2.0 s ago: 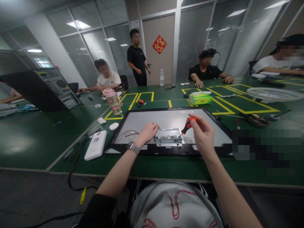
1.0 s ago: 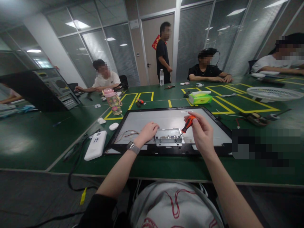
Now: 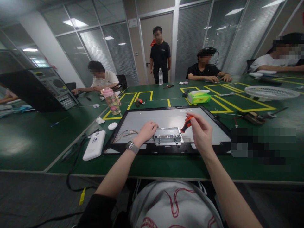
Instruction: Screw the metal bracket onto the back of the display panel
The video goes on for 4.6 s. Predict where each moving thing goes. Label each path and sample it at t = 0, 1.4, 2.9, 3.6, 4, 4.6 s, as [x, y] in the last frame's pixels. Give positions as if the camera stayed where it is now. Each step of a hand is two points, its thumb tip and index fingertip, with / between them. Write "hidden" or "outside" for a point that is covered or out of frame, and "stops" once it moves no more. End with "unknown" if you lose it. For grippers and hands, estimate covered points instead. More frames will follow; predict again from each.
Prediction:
orange and black screwdriver: [185, 126] [185, 126] [185, 127] [185, 126] [183, 125] [178, 126]
right hand: [191, 119]/[187, 115] [192, 119]/[187, 114] [189, 120]/[186, 115] [192, 119]/[187, 112] [188, 120]/[185, 112] [183, 122]/[184, 114]

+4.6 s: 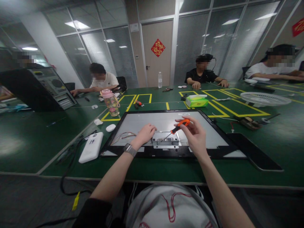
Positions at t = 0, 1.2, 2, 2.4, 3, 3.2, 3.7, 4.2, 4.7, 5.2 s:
orange and black screwdriver: [176, 129] [170, 131] [169, 132] [169, 131] [169, 131] [170, 131] [170, 131] [172, 131] [174, 125] [180, 129]
right hand: [181, 125]/[182, 118] [175, 128]/[172, 121] [174, 131]/[172, 122] [175, 130]/[172, 119] [174, 130]/[172, 119] [175, 129]/[172, 119] [173, 130]/[172, 118] [173, 129]/[174, 120] [176, 128]/[182, 127] [183, 135]/[182, 138]

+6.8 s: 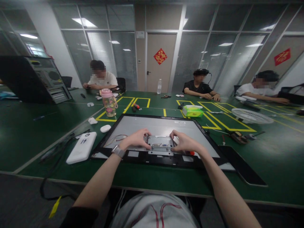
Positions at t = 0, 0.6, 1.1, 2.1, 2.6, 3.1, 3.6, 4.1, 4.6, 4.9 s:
left hand: [151, 149]/[151, 137] [152, 143]/[153, 133] [152, 142]/[153, 131] [153, 143]/[153, 131] [153, 142]/[153, 131] [151, 148]/[153, 136] [151, 147]/[153, 135] [151, 150]/[153, 137] [150, 150]/[153, 138] [157, 140]/[157, 136]
right hand: [174, 149]/[173, 139] [173, 145]/[172, 138] [172, 143]/[170, 137] [172, 143]/[169, 135] [172, 142]/[170, 135] [173, 148]/[170, 138] [173, 147]/[171, 137] [173, 150]/[170, 139] [178, 140]/[182, 138] [185, 152]/[187, 145]

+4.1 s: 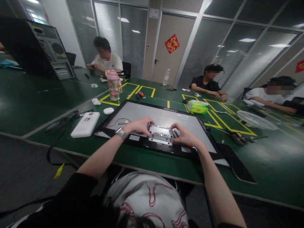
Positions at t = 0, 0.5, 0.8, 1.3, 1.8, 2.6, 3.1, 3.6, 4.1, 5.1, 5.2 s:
orange and black screwdriver: [188, 144] [188, 144] [185, 138] [186, 123] [189, 116] [184, 123] [182, 124] stops
left hand: [151, 137]/[154, 126] [151, 137]/[154, 126] [159, 129]/[159, 125] [167, 139]/[166, 142] [167, 140]/[165, 142] [165, 134]/[165, 136] [158, 134]/[162, 128] [154, 137]/[162, 128] [153, 136]/[164, 129] [149, 123]/[153, 124] [149, 123]/[153, 124]
right hand: [173, 140]/[171, 130] [179, 131]/[183, 131] [183, 143]/[186, 138] [187, 125]/[187, 124] [195, 114]/[198, 111] [186, 119]/[187, 112] [182, 120]/[184, 113] [180, 121]/[182, 114] [179, 122]/[182, 114] [180, 121]/[181, 116] [182, 120]/[181, 116]

